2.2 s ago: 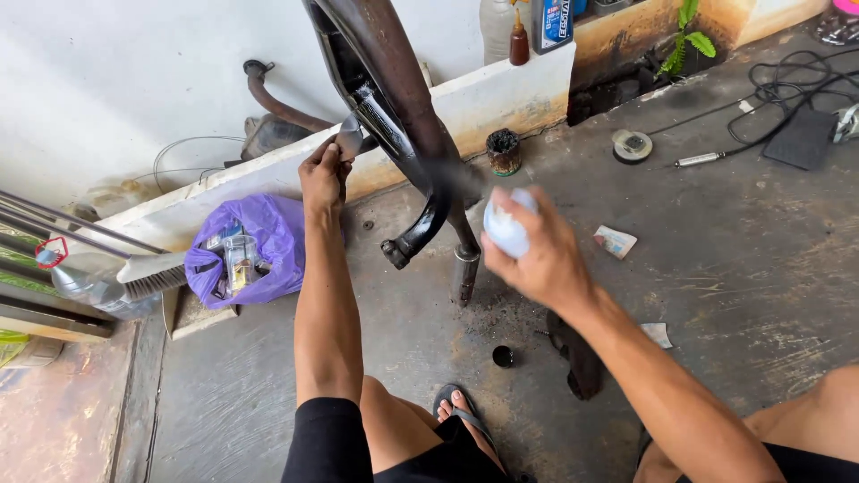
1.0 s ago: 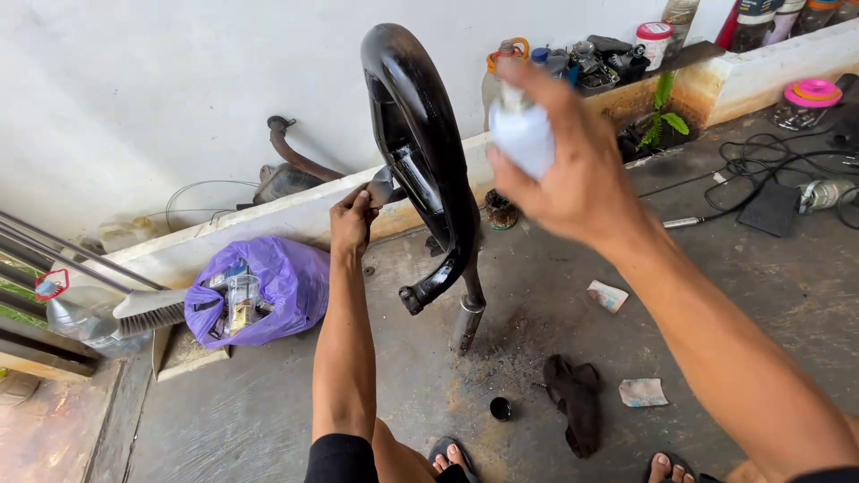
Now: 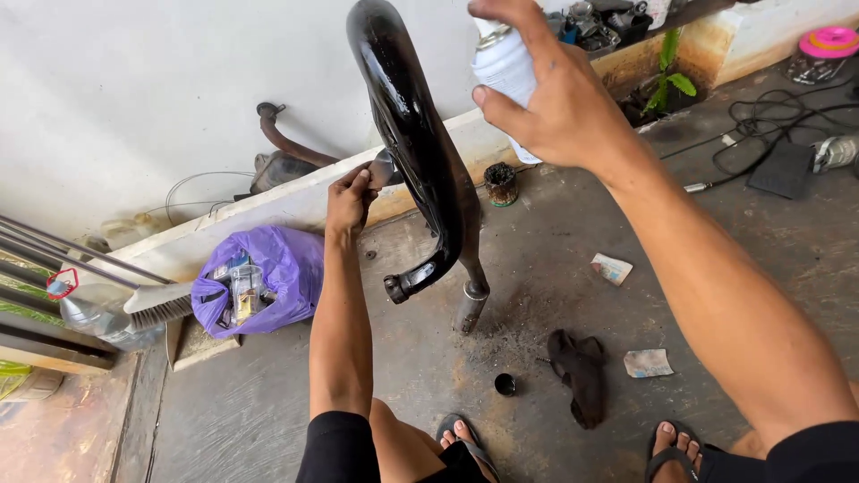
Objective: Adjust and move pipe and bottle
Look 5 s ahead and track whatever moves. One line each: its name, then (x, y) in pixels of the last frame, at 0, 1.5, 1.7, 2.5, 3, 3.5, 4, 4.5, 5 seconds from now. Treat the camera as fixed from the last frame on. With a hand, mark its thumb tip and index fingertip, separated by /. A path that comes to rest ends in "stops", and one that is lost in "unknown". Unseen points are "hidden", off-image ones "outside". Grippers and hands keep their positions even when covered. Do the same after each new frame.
black curved exhaust pipe: (427, 154) (431, 164) (434, 164) (436, 165) (444, 163) (446, 169) (444, 163) (444, 157) (459, 159)
white spray paint can: (510, 81) (546, 213) (533, 254) (596, 313) (598, 312) (594, 312) (594, 312) (594, 312) (599, 322)
left hand: (369, 172)/(376, 162) (380, 163)/(382, 156) (384, 161)/(386, 154) (383, 160)/(386, 153) (380, 159)/(384, 151) (381, 159)/(386, 155) (476, 316)/(457, 290) (490, 275)/(489, 283) (489, 266)/(490, 282)
right hand: (481, 94)/(483, 16) (516, 229)/(551, 162) (511, 265)/(527, 228) (582, 315)/(601, 295) (589, 310)/(622, 276) (471, 265)/(475, 242) (467, 261)/(471, 240) (461, 263)/(469, 240) (587, 339)/(616, 301)

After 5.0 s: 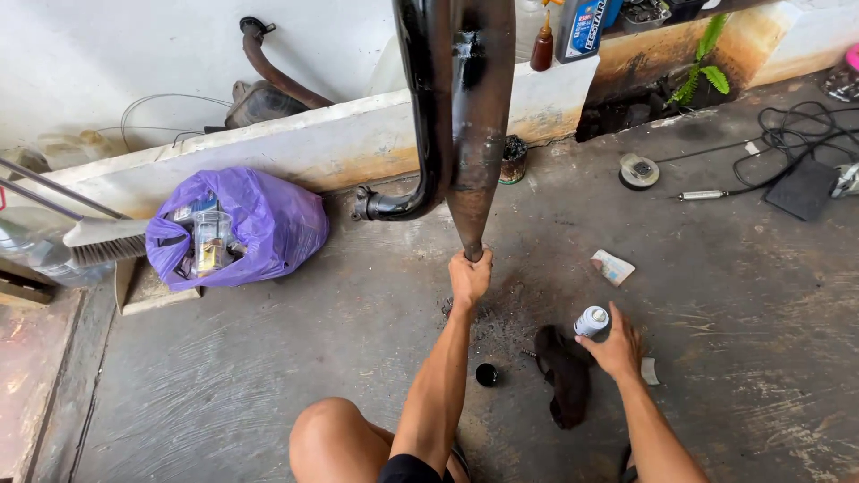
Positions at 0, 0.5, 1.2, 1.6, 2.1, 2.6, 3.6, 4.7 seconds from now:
black curved exhaust pipe: (472, 123) (482, 130) (479, 121) (465, 138) (499, 133) (489, 132) (506, 110) (514, 114)
white spray paint can: (592, 323) (595, 323) (446, 266) (417, 271) (427, 267) (458, 237) (463, 224) (542, 106)
left hand: (486, 249)/(485, 266) (488, 250)/(486, 269) (474, 246)/(473, 253) (445, 256)/(446, 246) (496, 251)/(492, 262) (484, 248)/(480, 263) (486, 252)/(481, 270) (490, 263)/(475, 274)
right hand: (576, 338)/(612, 303) (587, 319)/(614, 310) (439, 276)/(438, 255) (428, 271)/(409, 255) (430, 269)/(411, 258) (448, 248)/(442, 233) (465, 228)/(443, 213) (519, 122)/(525, 76)

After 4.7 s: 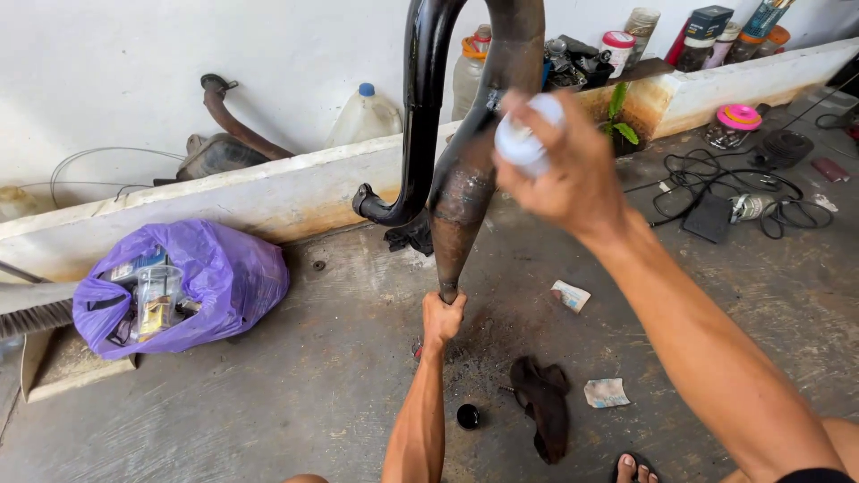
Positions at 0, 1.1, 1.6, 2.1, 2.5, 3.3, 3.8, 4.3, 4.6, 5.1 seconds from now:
black curved exhaust pipe: (472, 161) (492, 157) (492, 154) (495, 161) (501, 161) (497, 165) (495, 163) (481, 162) (476, 166) (456, 161)
white spray paint can: (528, 134) (625, 79) (595, 148) (590, 157) (597, 163) (543, 230) (633, 156) (592, 225) (649, 185) (595, 215)
left hand: (462, 298)/(449, 310) (468, 300)/(454, 314) (467, 299)/(453, 313) (469, 301)/(463, 317) (471, 298)/(465, 315) (472, 301)/(464, 314) (468, 305)/(463, 320) (461, 302)/(455, 319) (456, 299)/(452, 312) (447, 295)/(445, 310)
right hand: (496, 156)/(507, 113) (584, 79)/(630, 8) (574, 153)/(589, 93) (577, 171)/(574, 113) (572, 188)/(577, 126) (527, 249)/(527, 197) (598, 176)/(632, 117) (578, 235)/(601, 185) (613, 186)/(667, 138) (569, 220)/(608, 174)

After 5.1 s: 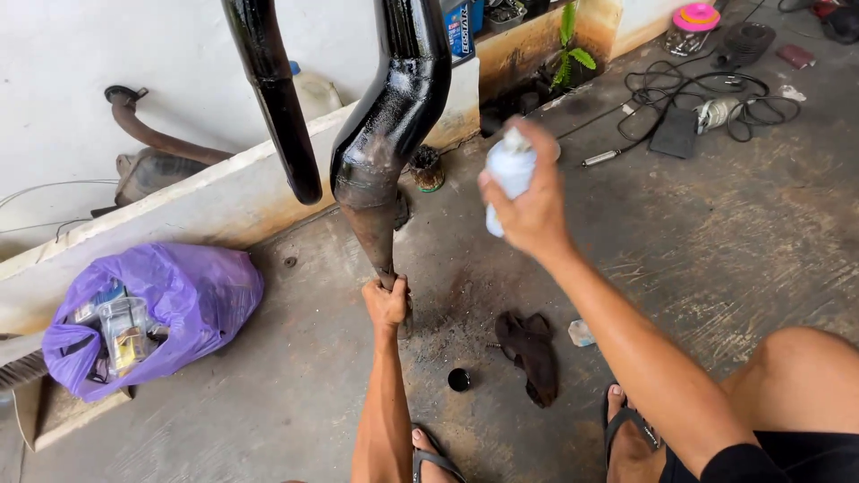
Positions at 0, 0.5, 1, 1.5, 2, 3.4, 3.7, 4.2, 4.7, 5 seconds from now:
black curved exhaust pipe: (383, 134) (397, 135) (411, 133) (401, 131) (408, 134) (416, 137) (426, 132) (448, 129) (426, 116) (399, 116)
white spray paint can: (509, 177) (471, 179) (435, 242) (415, 270) (402, 271) (521, 206) (496, 218) (497, 231) (623, 132) (665, 8)
left hand: (403, 276)/(405, 291) (409, 276)/(409, 291) (414, 274)/(411, 289) (411, 271)/(409, 286) (417, 271)/(414, 283) (419, 277)/(420, 290) (428, 275)/(429, 290) (443, 276)/(442, 290) (437, 277)/(426, 292) (430, 296)/(416, 316)
right hand: (486, 187)/(511, 131) (446, 198)/(468, 145) (429, 254)/(423, 213) (413, 278)/(391, 251) (403, 282)/(373, 263) (503, 212)/(526, 173) (482, 233)/(488, 196) (484, 245)/(482, 216) (588, 137)/(633, 83) (626, 10)/outside

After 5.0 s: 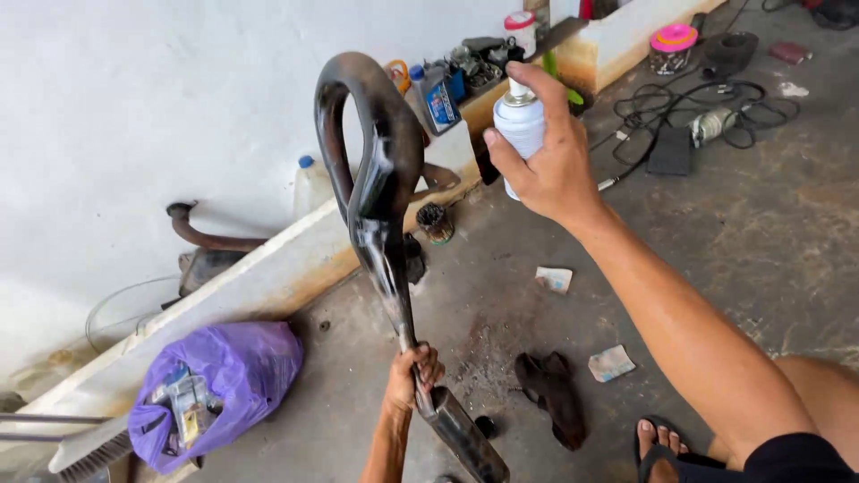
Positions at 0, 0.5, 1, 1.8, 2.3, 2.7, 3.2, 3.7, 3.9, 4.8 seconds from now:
black curved exhaust pipe: (381, 201) (396, 204) (420, 206) (458, 219) (439, 246) (441, 233) (426, 241) (419, 242) (422, 243) (426, 234)
white spray paint can: (519, 130) (513, 264) (513, 335) (469, 363) (474, 385) (634, 222) outside (505, 10) (427, 11) (573, 186)
left hand: (428, 349)/(417, 369) (449, 354)/(442, 372) (457, 341)/(457, 358) (465, 354)/(457, 364) (448, 360)/(439, 388) (439, 336)/(433, 361) (431, 344)/(422, 368) (428, 343)/(419, 367) (430, 342)/(420, 366) (432, 336)/(424, 357)
right hand: (495, 134)/(519, 74) (499, 262)/(526, 205) (496, 332)/(497, 306) (454, 369)/(454, 340) (463, 404)/(458, 361) (578, 247)/(638, 159) (447, 5)/outside (457, 69)/outside (415, 80)/outside (535, 225)/(544, 146)

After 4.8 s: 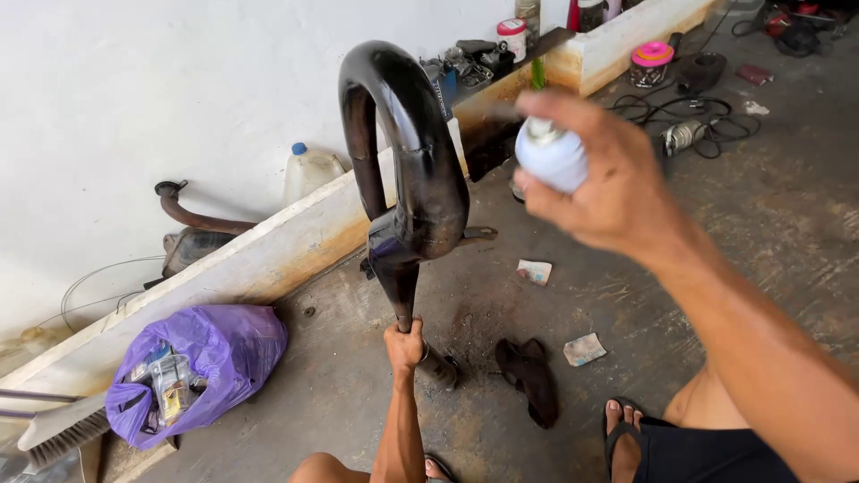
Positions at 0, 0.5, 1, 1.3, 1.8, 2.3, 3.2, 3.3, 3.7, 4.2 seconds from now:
black curved exhaust pipe: (416, 221) (411, 209) (405, 200) (397, 199) (379, 198) (352, 207) (343, 207) (345, 205) (325, 213) (304, 264)
white spray paint can: (552, 154) (518, 258) (493, 305) (501, 275) (505, 277) (495, 290) (450, 294) (440, 289) (494, 299) (500, 306)
left hand: (418, 318)/(410, 337) (418, 312)/(417, 330) (415, 311)/(415, 328) (414, 308)/(416, 326) (412, 307)/(413, 326) (408, 309)/(411, 329) (400, 311)/(401, 326) (401, 308)/(404, 325) (408, 300)/(408, 323) (402, 327)/(398, 332)
right hand: (519, 191)/(529, 118) (505, 280)/(504, 233) (479, 312)/(481, 276) (477, 287)/(495, 256) (482, 283)/(507, 255) (473, 292)/(501, 266) (430, 300)/(442, 275) (424, 299)/(434, 274) (468, 304)/(493, 271) (489, 325)/(472, 275)

